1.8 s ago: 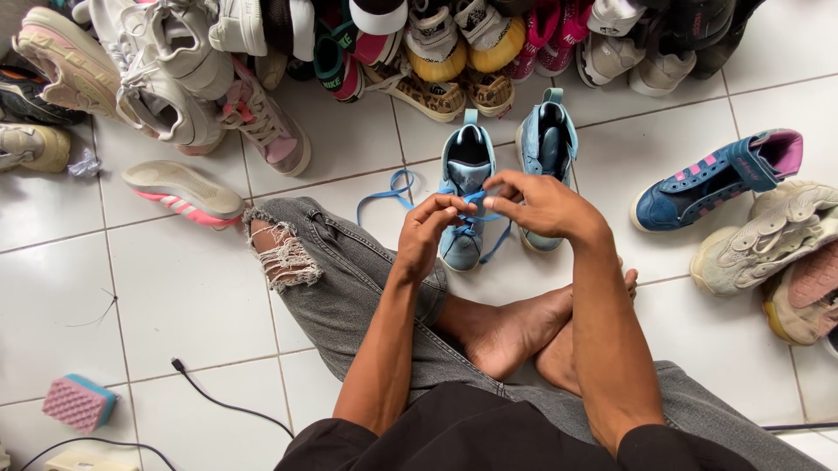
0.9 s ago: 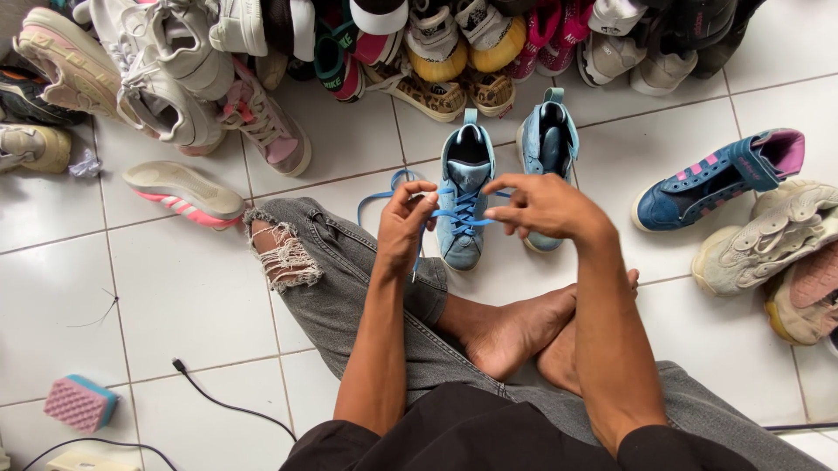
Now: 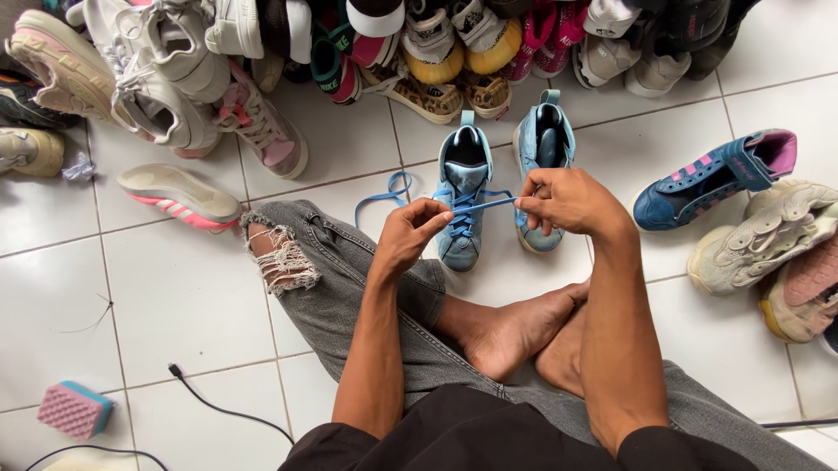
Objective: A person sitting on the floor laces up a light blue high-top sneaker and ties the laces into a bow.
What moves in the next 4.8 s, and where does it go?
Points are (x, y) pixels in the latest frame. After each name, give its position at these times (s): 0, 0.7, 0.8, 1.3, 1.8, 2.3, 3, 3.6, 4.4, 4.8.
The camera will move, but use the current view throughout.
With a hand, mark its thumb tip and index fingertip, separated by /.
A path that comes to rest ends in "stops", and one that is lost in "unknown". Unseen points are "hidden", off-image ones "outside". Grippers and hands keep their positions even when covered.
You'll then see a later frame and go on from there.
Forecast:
blue shoelace: (466, 208) (475, 205) (473, 203) (468, 205) (460, 187) (459, 186) (453, 190) (444, 193) (420, 191) (442, 185)
left hand: (452, 216)/(450, 210) (473, 208)/(475, 194) (465, 204)/(465, 192) (462, 206)/(458, 189) (454, 180)/(447, 167) (446, 179)/(447, 167) (442, 185)/(448, 175) (436, 187)/(441, 180) (353, 181)/(358, 178) (444, 187)/(444, 176)
right hand: (519, 207)/(522, 211) (485, 202)/(478, 199) (485, 201)/(477, 198) (480, 207)/(476, 205) (468, 185)/(468, 185) (464, 181)/(461, 180) (464, 180)/(457, 174) (449, 186)/(451, 177) (457, 180)/(454, 184) (458, 178)/(457, 179)

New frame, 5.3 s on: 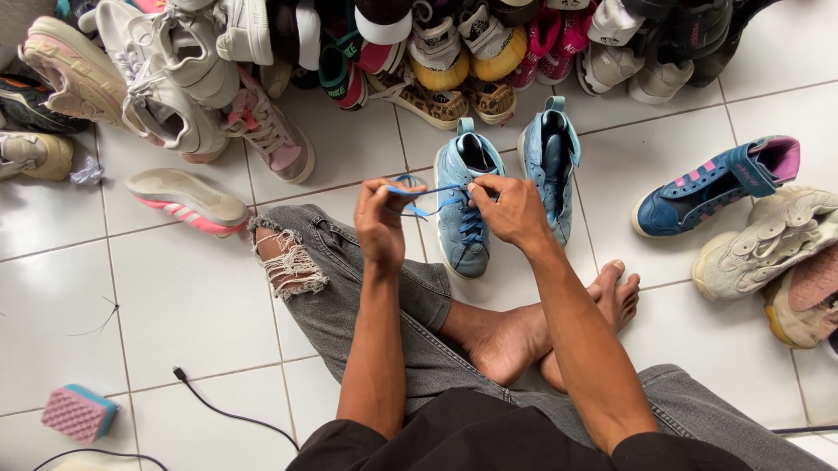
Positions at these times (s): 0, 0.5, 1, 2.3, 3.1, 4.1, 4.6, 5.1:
blue shoelace: (429, 195) (459, 197) (459, 201) (459, 207) (461, 207) (488, 208) (484, 193) (484, 205)
left hand: (381, 187)/(390, 187) (438, 197)/(433, 187) (427, 196)/(435, 188) (417, 203)/(437, 190) (437, 215)/(436, 201) (471, 213)/(472, 191) (433, 225)/(435, 227) (480, 222)/(487, 222)
right hand: (474, 188)/(466, 190) (492, 185)/(478, 186) (481, 196)/(483, 194) (487, 188)/(486, 191) (484, 208)/(488, 210) (506, 188)/(497, 196) (541, 158)/(528, 160) (495, 189)/(485, 188)

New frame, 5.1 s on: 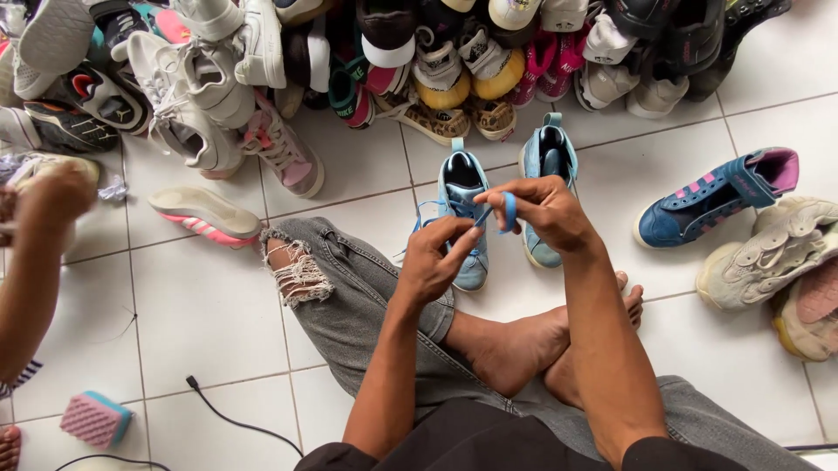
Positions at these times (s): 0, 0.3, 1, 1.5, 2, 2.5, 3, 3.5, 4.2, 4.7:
blue shoelace: (481, 213) (464, 226) (463, 220) (441, 218) (428, 228) (428, 229) (428, 230) (468, 207) (493, 204) (465, 208)
left hand: (477, 230)/(485, 230) (442, 252)/(441, 254) (470, 224)/(471, 216) (472, 212)/(473, 205) (476, 203)/(477, 200) (479, 203)/(482, 201) (486, 203)/(483, 195) (477, 203)/(467, 193) (458, 201)/(455, 192) (466, 203)/(463, 194)
right hand: (491, 198)/(481, 198) (498, 195)/(491, 199) (479, 220)/(477, 220) (491, 198)/(494, 188) (491, 198)/(492, 189) (495, 198)/(492, 191) (497, 195)/(493, 190) (500, 201)/(496, 201) (576, 173)/(561, 177) (479, 201)/(479, 204)

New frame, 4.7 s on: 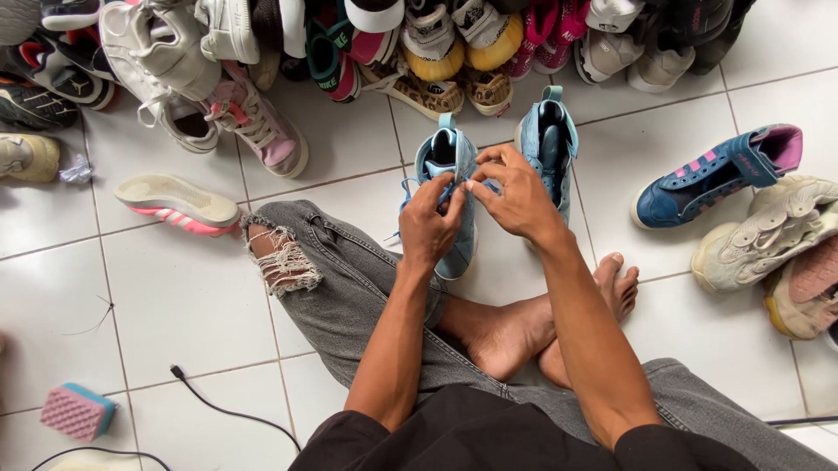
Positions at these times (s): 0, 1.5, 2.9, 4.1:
blue shoelace: (458, 191) (481, 192) (461, 197) (475, 211)
left hand: (460, 186)/(456, 175) (473, 193)/(464, 183) (438, 185)/(442, 175) (494, 213)/(498, 195)
right hand: (473, 183)/(473, 186) (504, 173)/(509, 175) (489, 185)/(493, 184) (494, 229)/(492, 250)

